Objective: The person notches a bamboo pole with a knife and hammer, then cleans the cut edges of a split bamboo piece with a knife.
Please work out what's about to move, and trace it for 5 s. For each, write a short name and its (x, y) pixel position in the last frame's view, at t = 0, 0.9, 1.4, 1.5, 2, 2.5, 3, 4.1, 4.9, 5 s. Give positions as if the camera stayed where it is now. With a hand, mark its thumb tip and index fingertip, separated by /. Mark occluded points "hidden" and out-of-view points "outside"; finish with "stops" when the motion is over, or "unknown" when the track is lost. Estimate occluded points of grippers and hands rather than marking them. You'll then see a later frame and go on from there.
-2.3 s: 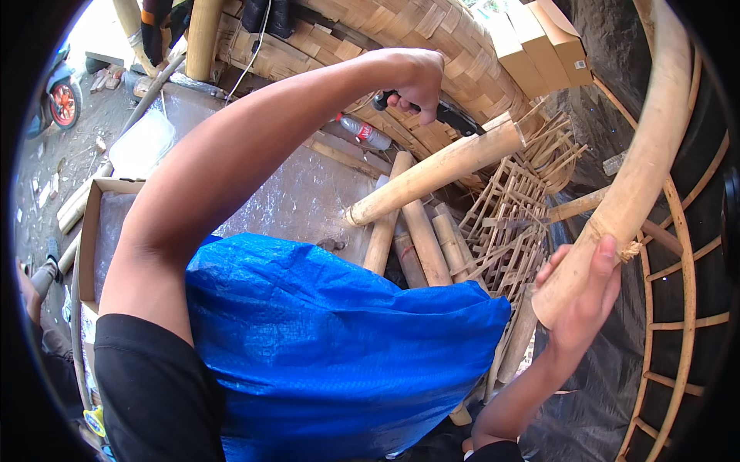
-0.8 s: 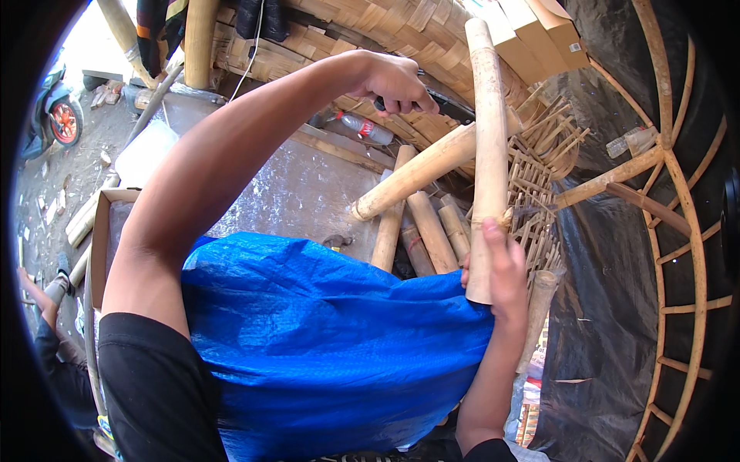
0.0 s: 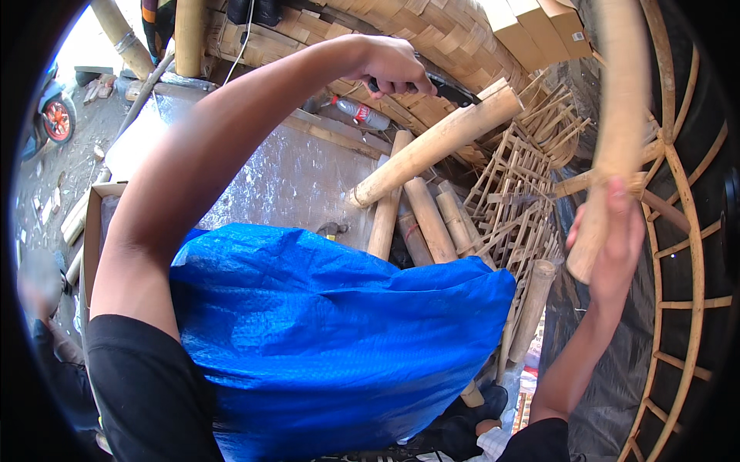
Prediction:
bamboo stick mallet: (621, 127) (489, 134) (623, 111) (479, 135) (602, 111) (603, 118) (526, 115) (432, 117) (533, 125) (504, 128)
black knife: (435, 88) (421, 83) (421, 82) (418, 87) (415, 82) (414, 87) (408, 88) (366, 100) (388, 126) (387, 127)
thick split bamboo pole: (437, 143) (437, 143) (437, 143) (437, 143) (437, 143) (437, 143) (437, 143) (469, 97) (432, 133) (430, 133)
left hand: (431, 94)/(410, 96) (434, 92)/(404, 95) (426, 90)/(403, 90) (415, 95)/(390, 94) (415, 84)/(391, 82) (413, 91)/(389, 90) (410, 95)/(375, 94) (379, 102)/(350, 113) (406, 151)/(394, 139) (404, 148)/(393, 136)
right hand: (621, 177)/(592, 189) (513, 194)/(507, 208) (599, 159)/(573, 170) (502, 196)/(499, 207) (577, 158)/(553, 174) (589, 149)/(567, 164) (535, 170)/(536, 177) (442, 188)/(441, 204) (485, 198)/(489, 199) (470, 201)/(480, 202)

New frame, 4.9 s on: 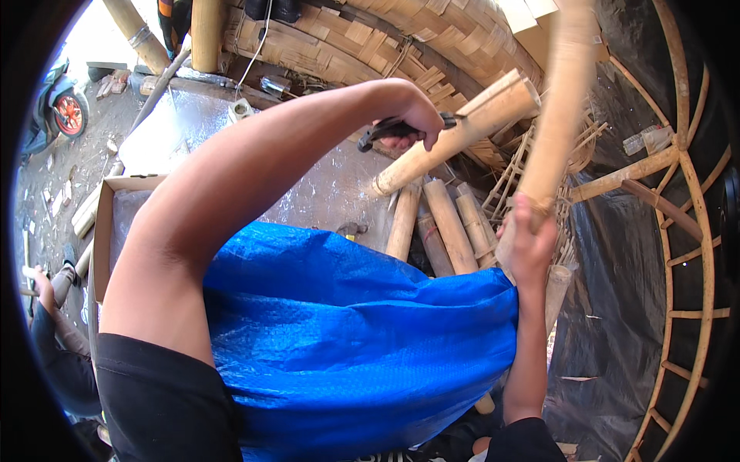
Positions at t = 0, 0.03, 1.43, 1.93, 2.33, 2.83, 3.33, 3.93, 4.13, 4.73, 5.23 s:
bamboo stick mallet: (558, 127) (529, 130) (480, 142) (474, 143) (571, 138) (563, 132) (513, 125) (570, 102) (531, 131) (472, 143) (585, 116)
black knife: (410, 125) (410, 126) (409, 131) (403, 127) (403, 135) (410, 136) (404, 138) (405, 142) (410, 142) (406, 140) (400, 142)
thick split bamboo pole: (460, 133) (459, 132) (454, 147) (445, 145) (459, 145) (462, 143) (459, 141) (461, 133) stops
left hand: (429, 150)/(417, 138) (427, 148)/(416, 135) (418, 152)/(415, 135) (418, 152)/(414, 132) (413, 157)/(410, 140) (413, 154)/(413, 142) (415, 158)/(411, 146) (414, 157)/(407, 153) (415, 157)/(411, 152) (409, 156)/(406, 148) (406, 161)/(402, 153)
right hand: (510, 201)/(513, 202) (495, 204)/(504, 205) (478, 222)/(483, 222) (473, 217)/(479, 217) (493, 210)/(496, 211) (503, 209)/(506, 212) (495, 214)/(502, 205) (537, 186)/(541, 187) (509, 209)/(512, 209) (501, 227)/(503, 224) (516, 212)/(518, 213)

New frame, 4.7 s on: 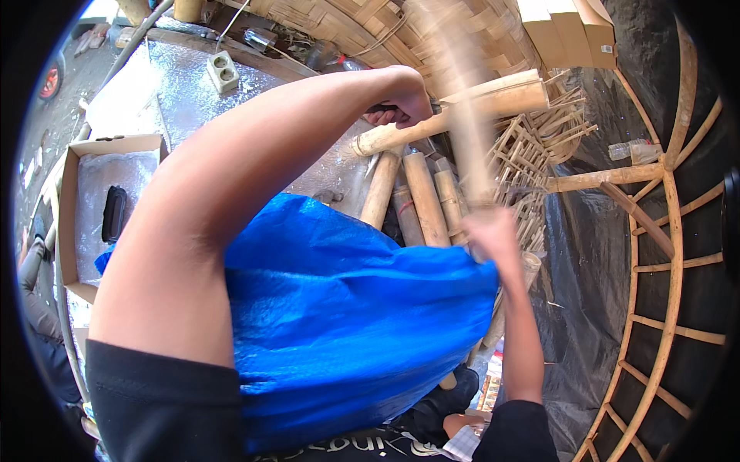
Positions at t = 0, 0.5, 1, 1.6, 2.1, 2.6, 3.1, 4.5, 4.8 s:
bamboo stick mallet: (465, 121) (589, 120) (448, 109) (508, 111) (592, 113) (433, 111) (594, 97) (442, 95) (539, 72)
black knife: (395, 109) (388, 110) (393, 125) (387, 137) (384, 145) (375, 145) (382, 118) (345, 73) (347, 72)
thick split bamboo pole: (453, 113) (454, 110) (482, 98) (450, 101) (465, 111) (460, 112) (460, 89) (418, 80) (422, 83)
left hand: (396, 126)/(394, 117) (392, 130)/(389, 122) (417, 140)/(396, 131) (411, 143)/(401, 135) (402, 154)/(394, 148) (396, 152)/(385, 149) (412, 123)/(394, 127) (363, 104)/(362, 79) (365, 104)/(364, 78)
right hand: (484, 211)/(486, 208) (502, 200)/(504, 200) (465, 215)/(469, 205) (482, 189)/(486, 190) (519, 187)/(522, 180) (461, 210)/(464, 198) (538, 160)/(545, 154) (452, 199)/(457, 189) (474, 137)/(472, 146)

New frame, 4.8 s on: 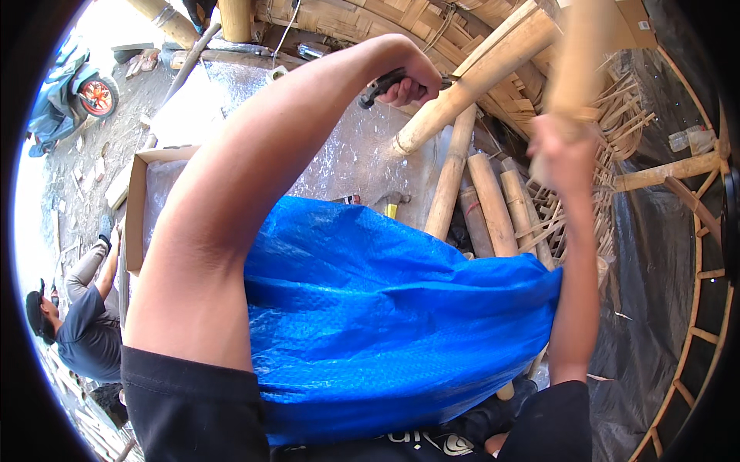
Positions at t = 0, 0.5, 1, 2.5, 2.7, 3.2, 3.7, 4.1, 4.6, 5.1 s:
bamboo stick mallet: (578, 58) (567, 57) (557, 52) (480, 76) (463, 67) (454, 77) (477, 76) (446, 69) (460, 71) (471, 87)
black knife: (399, 79) (395, 85) (406, 92) (388, 77) (384, 81) (376, 72) (423, 82) (402, 81) (391, 58) (398, 55)
thick split bamboo pole: (472, 83) (470, 81) (477, 90) (454, 78) (468, 49) (451, 70) (501, 69) (489, 59) (486, 65) (488, 68)
left hand: (420, 107)/(416, 83) (412, 109)/(407, 87) (421, 115)/(422, 94) (400, 101)/(394, 81) (392, 103)/(386, 82) (395, 96)/(389, 77) (454, 75)/(425, 92) (400, 102)/(387, 101) (386, 35)/(375, 43) (382, 31)/(374, 46)
right hand: (527, 132)/(527, 142) (518, 118)/(523, 130) (514, 123)/(520, 130) (499, 160)/(510, 147) (490, 160)/(501, 146) (490, 146)/(503, 139) (498, 163)/(510, 153) (471, 160)/(483, 154) (462, 153)/(465, 157) (474, 165)/(479, 173)

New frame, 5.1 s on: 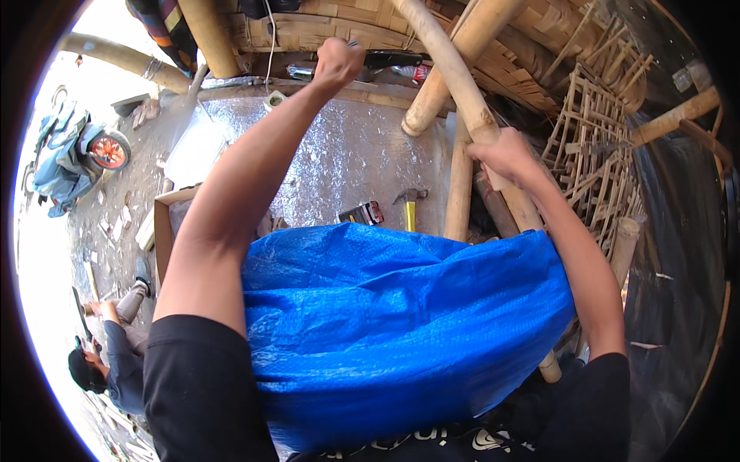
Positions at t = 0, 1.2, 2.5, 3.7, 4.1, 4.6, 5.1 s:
bamboo stick mallet: (453, 72) (557, 64) (477, 104) (462, 118) (464, 112) (471, 102) (470, 109)
black knife: (376, 58) (413, 74) (409, 130) (407, 139) (414, 148) (410, 141) (416, 145)
thick split bamboo pole: (465, 49) (485, 83) (515, 89) (517, 110) (517, 101) (507, 85) (509, 85)
left hand: (354, 38)/(351, 54) (393, 56)/(390, 67) (421, 140)/(415, 128) (426, 148)/(415, 150) (445, 155)/(429, 154) (432, 141)/(426, 144) (436, 145)/(432, 143)
right hand: (474, 150)/(482, 156) (539, 107)/(541, 117) (494, 194)/(498, 194) (484, 205)/(490, 205) (485, 198)/(491, 197) (491, 190)/(497, 195) (508, 183)/(517, 180)

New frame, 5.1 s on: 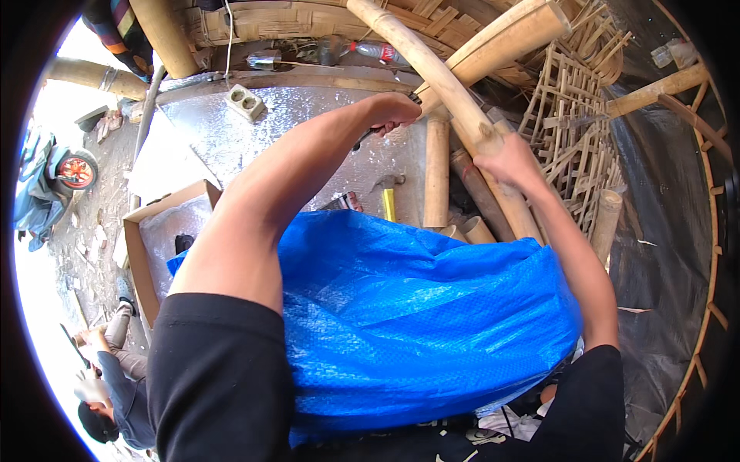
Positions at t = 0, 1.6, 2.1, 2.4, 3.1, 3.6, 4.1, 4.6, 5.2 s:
bamboo stick mallet: (442, 81) (456, 58) (426, 86) (458, 72) (468, 68) (431, 77) (470, 51) (461, 64) (421, 102)
black knife: (385, 122) (367, 114) (380, 126) (382, 128) (389, 129) (387, 127) (370, 122) (378, 118) (384, 137)
thick split bamboo pole: (483, 54) (426, 56) (441, 51) (423, 63) (430, 57) (448, 49) (414, 50) (419, 60) (441, 45)
left hand: (406, 120)/(402, 119) (395, 109)/(390, 105) (401, 119)/(395, 119) (402, 120)/(397, 123) (406, 116)/(401, 124) (411, 108)/(401, 117) (393, 104)/(390, 110) (399, 106)/(393, 108) (378, 156)/(376, 155)
right hand: (486, 156)/(496, 152) (474, 114)/(481, 111) (458, 147)/(466, 142) (459, 135)/(466, 126) (467, 120)/(472, 108) (479, 121)/(486, 112) (468, 92)/(477, 80) (458, 106)/(465, 104) (455, 165)/(459, 167)

